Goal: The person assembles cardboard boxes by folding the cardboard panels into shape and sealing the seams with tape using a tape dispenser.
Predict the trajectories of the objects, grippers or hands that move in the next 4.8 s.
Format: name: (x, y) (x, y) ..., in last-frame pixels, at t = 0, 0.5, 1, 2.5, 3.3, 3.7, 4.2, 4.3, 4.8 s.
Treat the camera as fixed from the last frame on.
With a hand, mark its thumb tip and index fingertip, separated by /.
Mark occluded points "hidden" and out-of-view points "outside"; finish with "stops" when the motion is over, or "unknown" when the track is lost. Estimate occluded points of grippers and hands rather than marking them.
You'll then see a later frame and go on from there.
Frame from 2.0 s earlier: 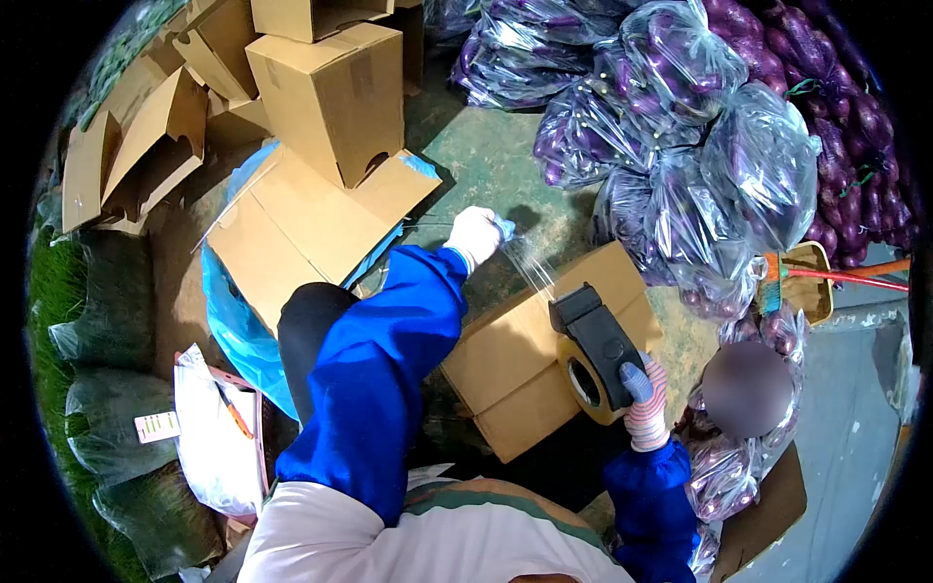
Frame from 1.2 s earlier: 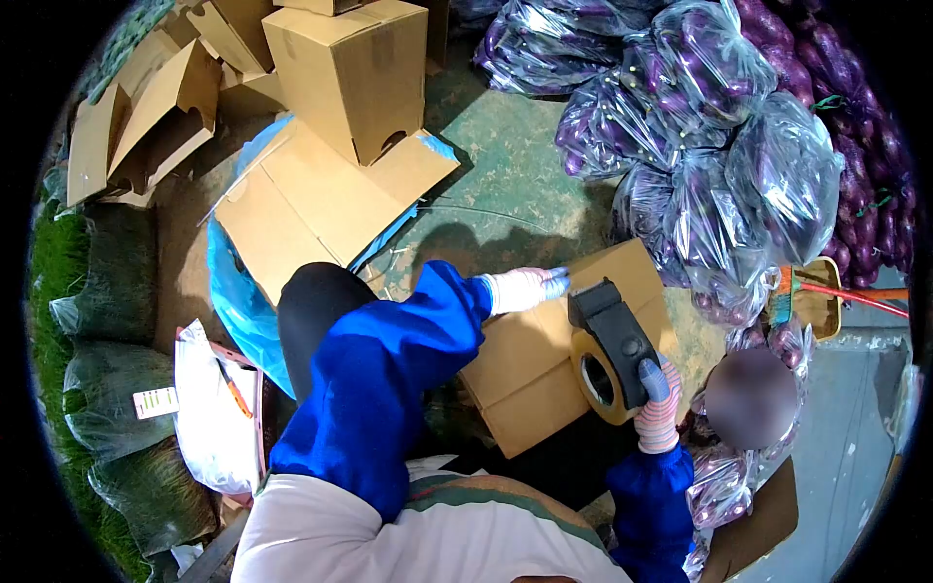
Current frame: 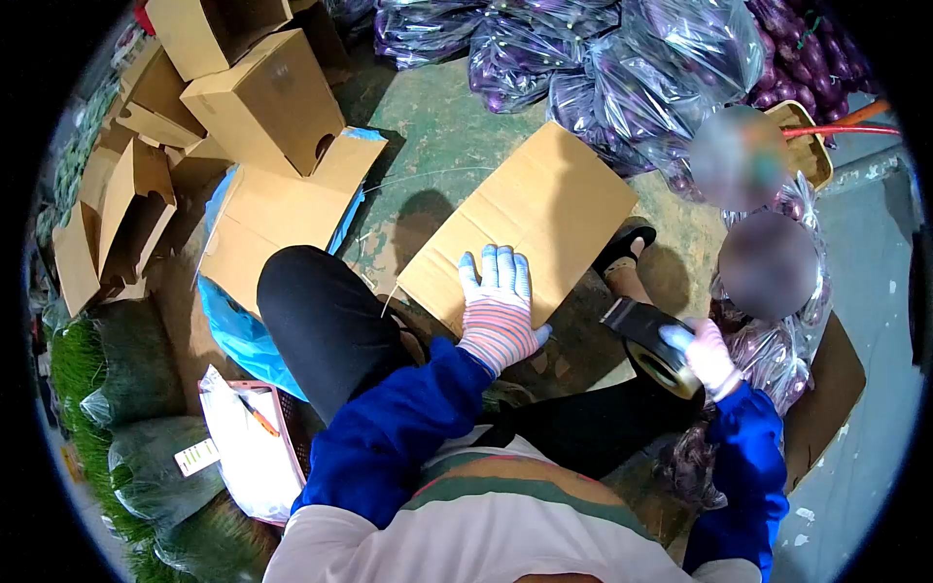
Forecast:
black tape dispenser with tape roll: (655, 345) (600, 320) (675, 274) (555, 259) (556, 257) (554, 256) (555, 253) (558, 253) (677, 261)
brown cardboard box: (518, 238) (533, 234) (495, 258) (482, 256) (482, 256) (482, 256) (483, 254) (490, 254) (497, 258)
left hand: (545, 326)/(516, 258) (539, 330)/(523, 254) (434, 331)/(469, 288) (354, 237)/(350, 244) (371, 245)/(358, 247) (364, 234)/(362, 245) (380, 228)/(392, 223) (433, 259)/(410, 208) (465, 298)/(464, 230)
right hand: (654, 326)/(664, 335) (613, 288)/(616, 296) (734, 269)/(696, 248) (583, 251)/(589, 246) (571, 242)/(583, 244) (571, 239)/(582, 245) (564, 233)/(584, 238) (567, 235)/(587, 243) (704, 268)/(709, 257)

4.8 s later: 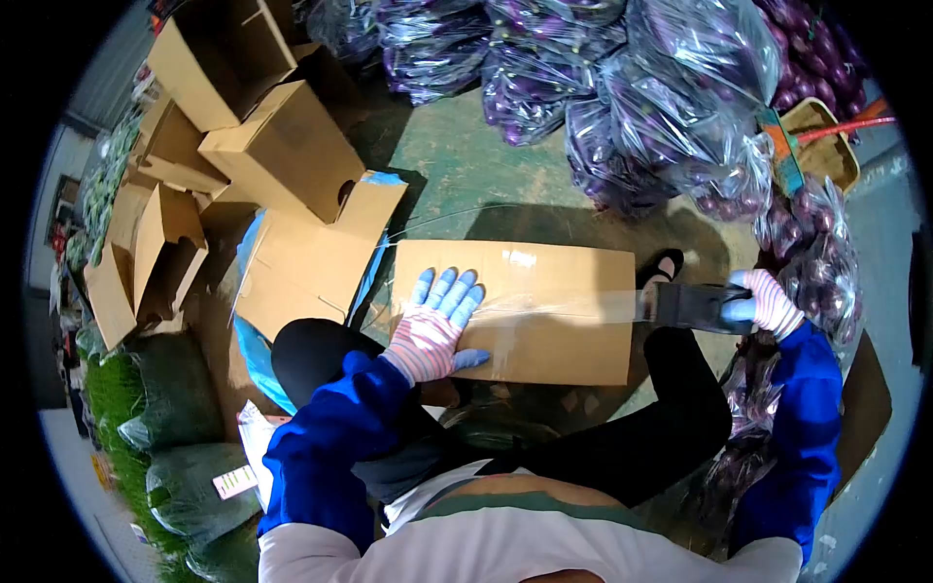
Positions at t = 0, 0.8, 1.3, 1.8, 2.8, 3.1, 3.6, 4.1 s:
black tape dispenser with tape roll: (697, 308) (783, 325) (675, 321) (668, 311) (617, 304) (625, 335) (559, 207) (571, 288)
brown cardboard box: (513, 312) (515, 309) (517, 310) (510, 300) (493, 286) (508, 292) (416, 124) (416, 124)
left hand: (481, 357)/(476, 290) (487, 356)/(481, 285) (468, 377)/(488, 319) (633, 363)/(626, 334) (414, 249)/(380, 235) (380, 258)/(394, 259) (233, 157)/(246, 144) (318, 357)/(323, 364)
right hand: (724, 315)/(732, 300) (810, 319)/(810, 315) (683, 314)/(699, 306) (664, 305)/(682, 304) (632, 290)/(619, 293) (624, 310)/(607, 306) (613, 184)/(582, 175) (601, 254)/(573, 257)

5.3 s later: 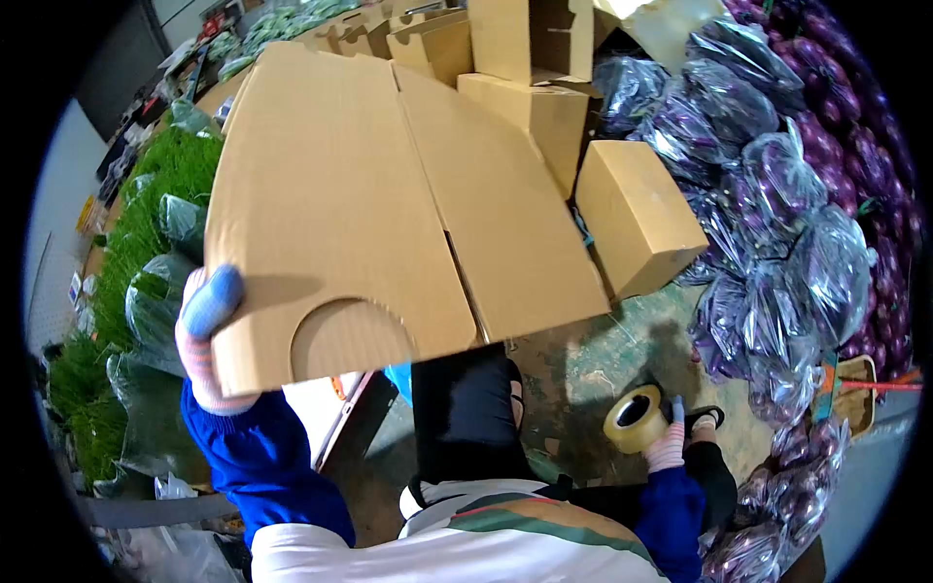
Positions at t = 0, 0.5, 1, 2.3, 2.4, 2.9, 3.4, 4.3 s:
black tape dispenser with tape roll: (637, 417) (661, 437) (687, 459) (691, 442) (692, 442) (689, 436) (717, 416) (725, 446)
brown cardboard box: (397, 219) (709, 400) (655, 408) (662, 394) (659, 394) (653, 367) (656, 382) (655, 370)
left hand: (212, 275)/(250, 239) (562, 462)/(571, 474) (623, 418)/(627, 420) (723, 392)/(724, 378) (724, 392)/(728, 376) (725, 363)/(715, 353) (724, 379)/(723, 370) (694, 329)/(702, 323)
right hand: (677, 398)/(655, 391) (748, 477)/(739, 452) (730, 447)/(721, 437) (708, 400)/(700, 403) (708, 400)/(702, 402) (718, 395)/(703, 402) (728, 370)/(725, 373) (735, 404)/(733, 407)

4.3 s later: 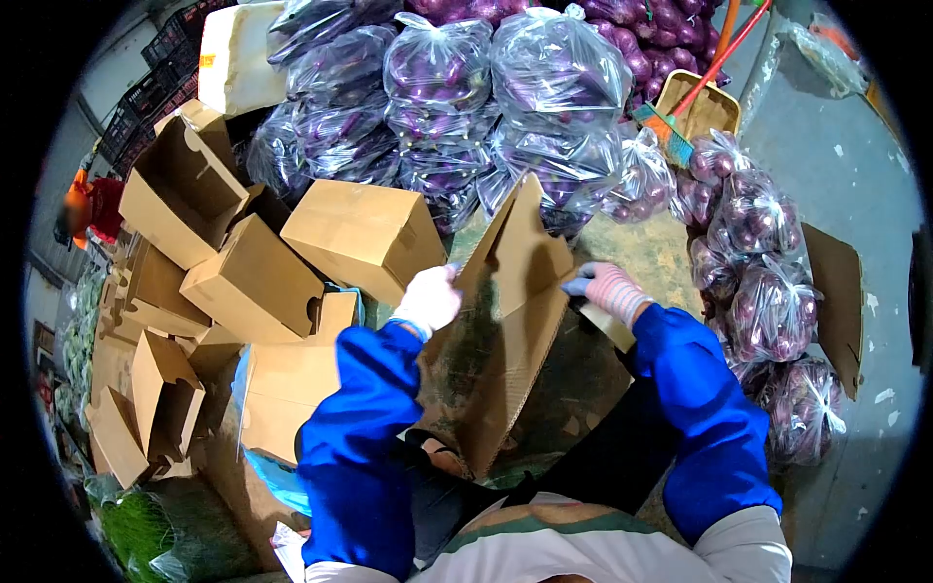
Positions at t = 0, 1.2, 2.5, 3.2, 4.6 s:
black tape dispenser with tape roll: (604, 318) (622, 336) (592, 292) (605, 331) (561, 313)
brown cardboard box: (500, 318) (463, 365) (445, 328) (436, 324) (468, 358)
left hand: (453, 289)/(458, 273) (379, 324)/(400, 309) (418, 374)/(397, 379) (422, 360)/(398, 358) (458, 382)/(452, 343)
right hand: (565, 287)/(575, 281) (608, 360)/(584, 349) (522, 327)/(547, 312) (603, 295)/(596, 289) (596, 315)/(591, 298)

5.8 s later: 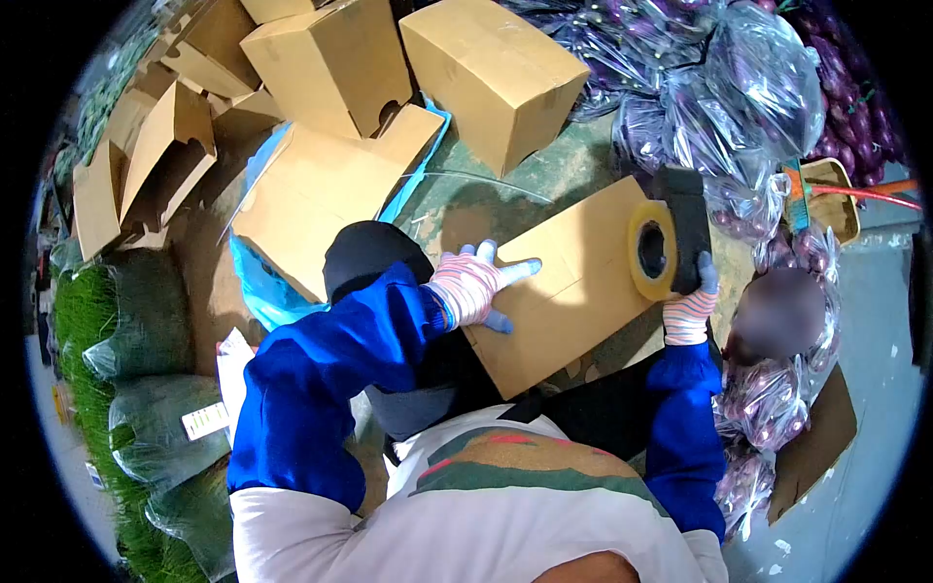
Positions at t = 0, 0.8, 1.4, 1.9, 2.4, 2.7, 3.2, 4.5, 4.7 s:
black tape dispenser with tape roll: (669, 238) (684, 201) (685, 199) (619, 258) (588, 267) (586, 272) (586, 267) (587, 274) (587, 275)
left hand: (506, 328)/(534, 266) (505, 330)/(530, 269) (507, 326)/(540, 264) (507, 329)/(540, 268) (516, 298)/(533, 257) (541, 181)/(549, 223) (544, 205)/(552, 211) (527, 215)/(524, 212) (547, 184)/(551, 177)
right hand: (707, 254)/(693, 236) (730, 189)/(711, 178) (733, 211)/(712, 190) (668, 262)/(644, 240) (631, 281)/(608, 271) (628, 293)/(609, 276) (624, 297)/(604, 284) (624, 289)/(611, 273) (621, 286)/(607, 279)

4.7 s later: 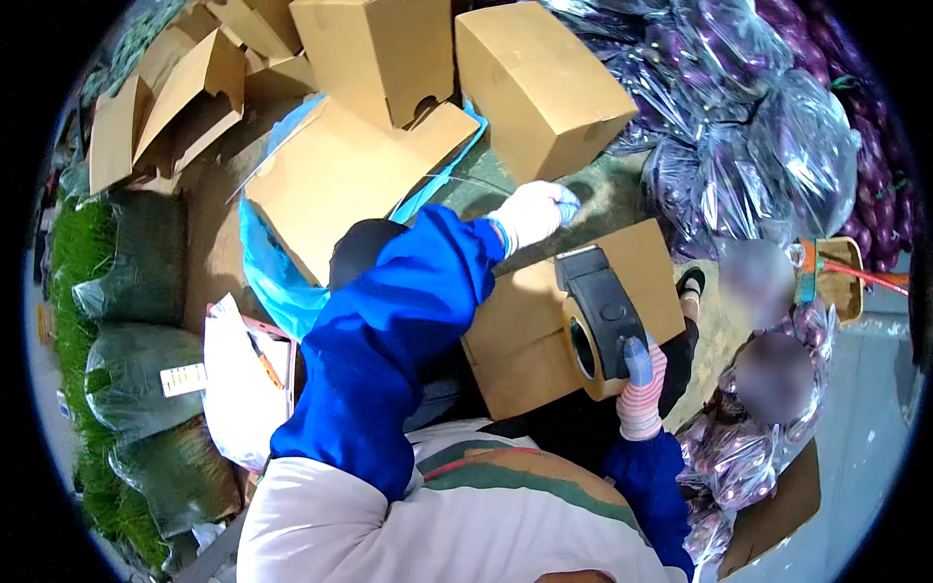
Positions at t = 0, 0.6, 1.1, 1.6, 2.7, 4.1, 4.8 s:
black tape dispenser with tape roll: (598, 322) (606, 316) (606, 316) (621, 418) (618, 425) (615, 440) (625, 420)
brown cardboard box: (554, 321) (579, 322) (590, 311) (587, 316) (591, 320) (605, 335) (603, 321)
left hand: (574, 218)/(580, 212) (651, 263)/(666, 257) (649, 266)/(672, 255) (649, 267)/(671, 256) (535, 347)/(558, 273) (555, 350)/(579, 278) (657, 298)/(671, 266)
right hand: (629, 341)/(616, 328) (623, 342)/(614, 343) (621, 339)/(612, 343) (640, 442)/(639, 446) (633, 422)/(635, 438) (635, 444)/(630, 456) (644, 428)/(642, 444)

